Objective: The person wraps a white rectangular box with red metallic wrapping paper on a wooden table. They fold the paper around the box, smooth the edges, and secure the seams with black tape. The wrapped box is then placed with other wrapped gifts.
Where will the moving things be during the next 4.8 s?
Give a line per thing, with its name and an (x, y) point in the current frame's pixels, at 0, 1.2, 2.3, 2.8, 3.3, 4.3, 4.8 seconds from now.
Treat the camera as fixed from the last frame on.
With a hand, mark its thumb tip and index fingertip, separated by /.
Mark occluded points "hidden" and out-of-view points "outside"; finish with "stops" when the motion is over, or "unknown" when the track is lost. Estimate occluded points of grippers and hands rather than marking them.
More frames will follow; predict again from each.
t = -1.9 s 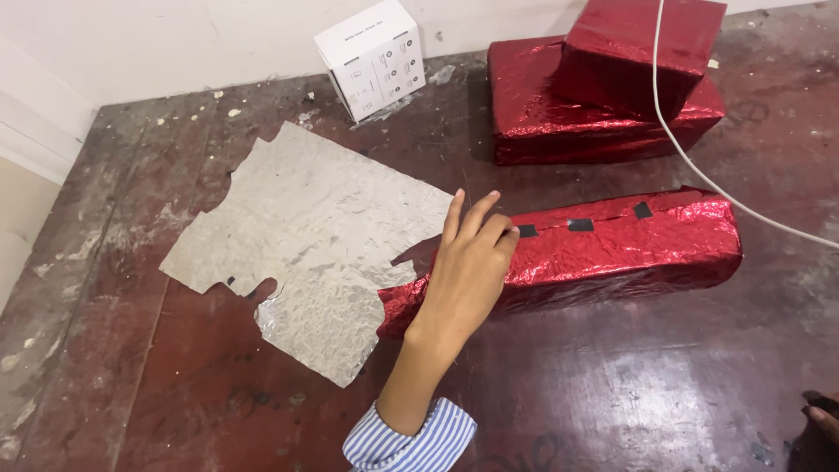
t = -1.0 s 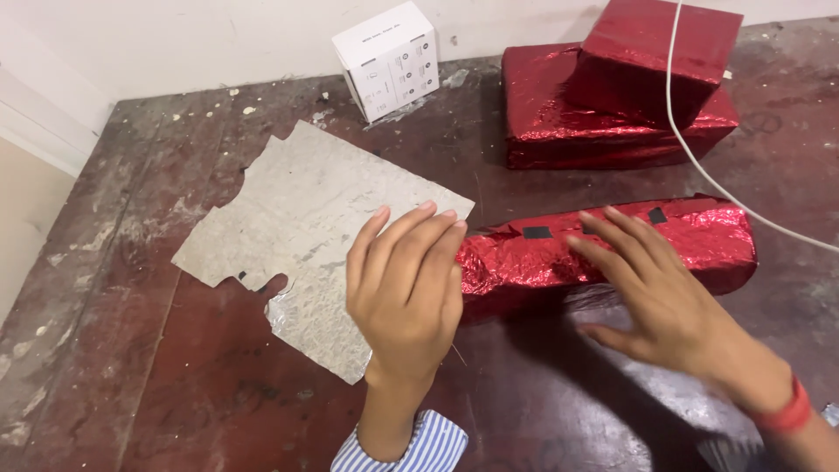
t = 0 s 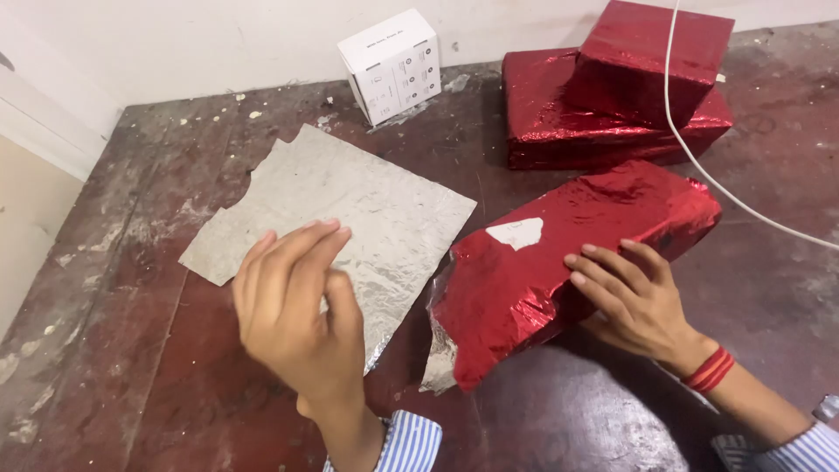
long box wrapped in red foil paper: (574, 262) (588, 277) (573, 264) (581, 264) (576, 254) stops
left hand: (322, 261)/(339, 232) (504, 236)/(496, 220) (509, 294)/(500, 280) (557, 327)/(554, 302) (588, 361)/(605, 332) (597, 367)/(615, 338) (581, 367)/(593, 349)
right hand: (584, 309)/(574, 269) (630, 332)/(645, 295) (612, 327)/(644, 257) (624, 338)/(659, 295) (629, 374)/(632, 341) (644, 373)/(622, 359) (627, 377)/(641, 349)

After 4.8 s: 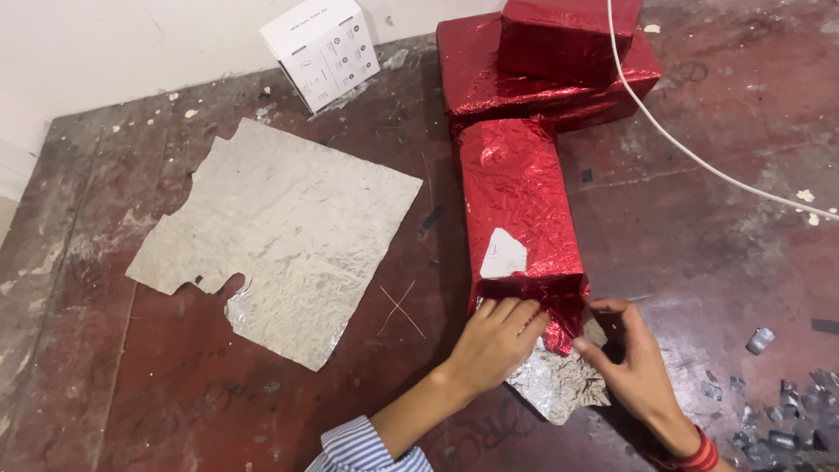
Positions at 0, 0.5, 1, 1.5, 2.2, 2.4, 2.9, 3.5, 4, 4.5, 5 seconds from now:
left hand: (531, 337)/(541, 318) (538, 356)/(536, 335) (559, 365)/(561, 351) (546, 360)/(541, 351) (524, 351)/(532, 335) (496, 343)/(501, 327) (527, 333)/(543, 315) (515, 332)/(514, 319) (505, 340)/(502, 334) (504, 338)/(509, 326) (505, 330)/(516, 313)
right hand: (578, 340)/(590, 310) (587, 346)/(579, 322) (585, 355)/(569, 332) (607, 313)/(599, 290) (577, 291)/(591, 278) (576, 289)/(596, 270) (575, 288)/(596, 258) (588, 310)/(599, 281) (564, 342)/(554, 301) (560, 317)/(559, 307) (577, 307)/(580, 303)

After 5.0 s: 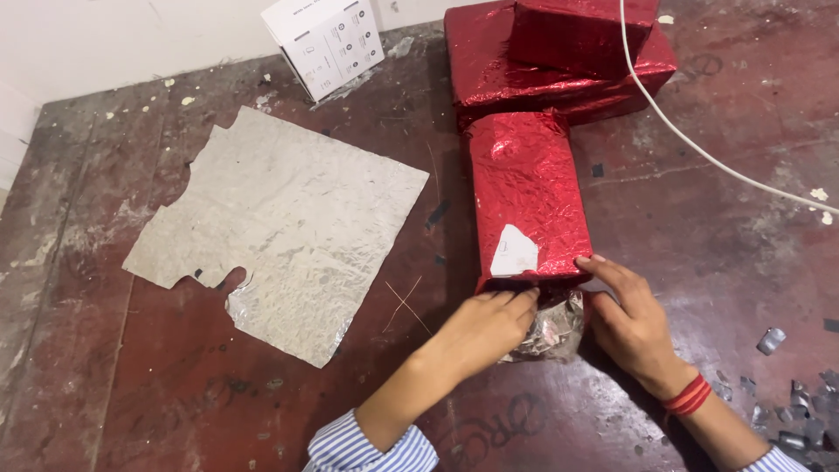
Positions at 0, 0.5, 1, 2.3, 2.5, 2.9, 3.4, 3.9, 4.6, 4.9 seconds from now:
left hand: (515, 324)/(527, 307) (460, 320)/(465, 294) (497, 322)/(493, 319) (498, 274)/(489, 278) (497, 274)/(490, 277) (499, 274)/(490, 278) (497, 272)/(491, 276) (493, 263)/(480, 251) (471, 294)/(469, 282) (469, 309)/(463, 301)
right hand: (589, 303)/(593, 299) (592, 291)/(593, 288) (593, 292)/(595, 281) (585, 295)/(594, 262) (571, 299)/(593, 265) (591, 270)/(590, 262) (587, 256)/(592, 249) (582, 247)/(598, 241) (581, 248)/(583, 244) (578, 248)/(580, 243)

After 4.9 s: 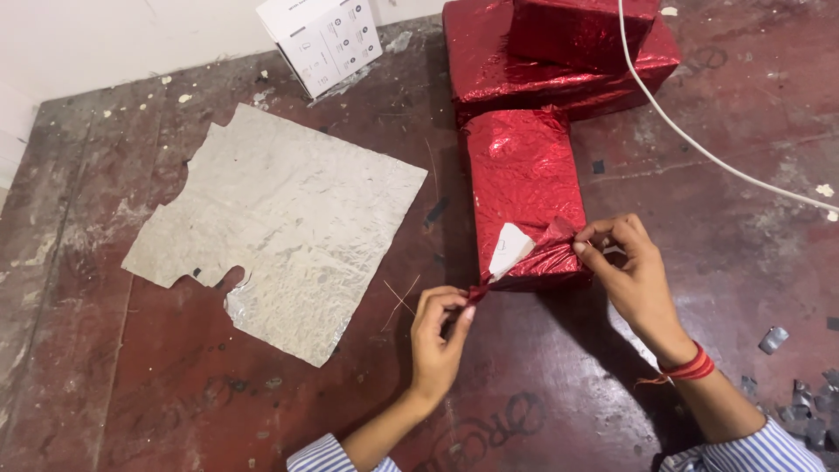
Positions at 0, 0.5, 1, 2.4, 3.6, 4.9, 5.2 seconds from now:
left hand: (469, 309)/(463, 302) (474, 299)/(462, 288) (468, 298)/(449, 284) (474, 316)/(465, 295) (470, 307)/(481, 291) (491, 326)/(490, 299) (496, 307)/(497, 292)
right hand: (579, 247)/(580, 242) (578, 246)/(579, 242) (577, 247)/(583, 230) (527, 350)/(514, 316) (513, 294)/(507, 286) (539, 317)/(538, 306) (537, 305)/(533, 290)

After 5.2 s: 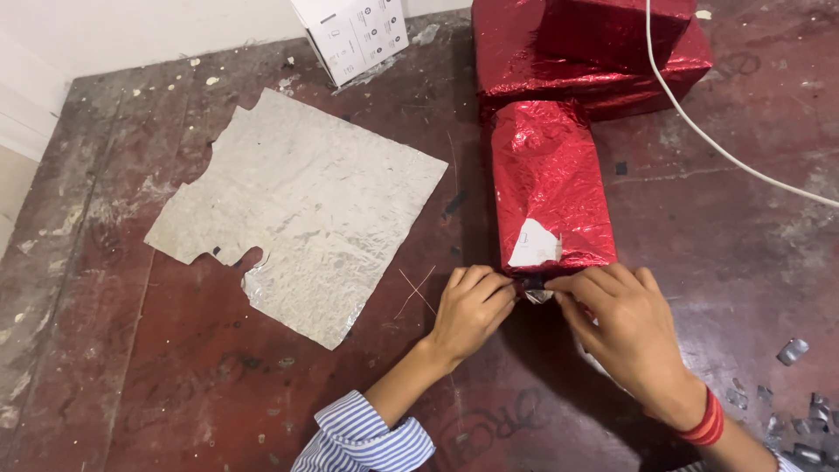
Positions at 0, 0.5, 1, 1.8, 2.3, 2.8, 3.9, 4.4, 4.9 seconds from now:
left hand: (514, 301)/(516, 286) (514, 298)/(515, 284) (506, 291)/(511, 277) (515, 275)/(521, 266) (512, 273)/(517, 267) stops
right hand: (558, 301)/(555, 285) (524, 298)/(532, 291) (607, 304)/(579, 269) (584, 339)/(639, 246) (582, 322)/(611, 294) (605, 341)/(611, 321) (623, 326)/(610, 299) (585, 339)/(610, 269) (609, 297)/(600, 280)

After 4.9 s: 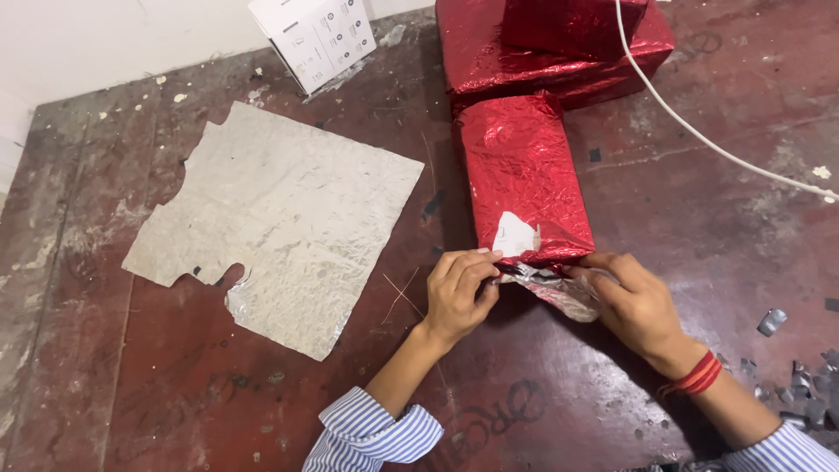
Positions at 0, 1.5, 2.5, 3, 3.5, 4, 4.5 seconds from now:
left hand: (492, 275)/(492, 269) (498, 256)/(488, 245) (486, 238)/(477, 226) (505, 247)/(483, 220) (565, 280)/(554, 230) (563, 273)/(553, 230) (563, 259)/(550, 219)
right hand: (587, 288)/(577, 271) (581, 238)/(586, 230) (570, 217)/(583, 216) (573, 214)/(588, 208) (573, 214)/(587, 211) (568, 213)/(570, 189) (660, 248)/(648, 219)

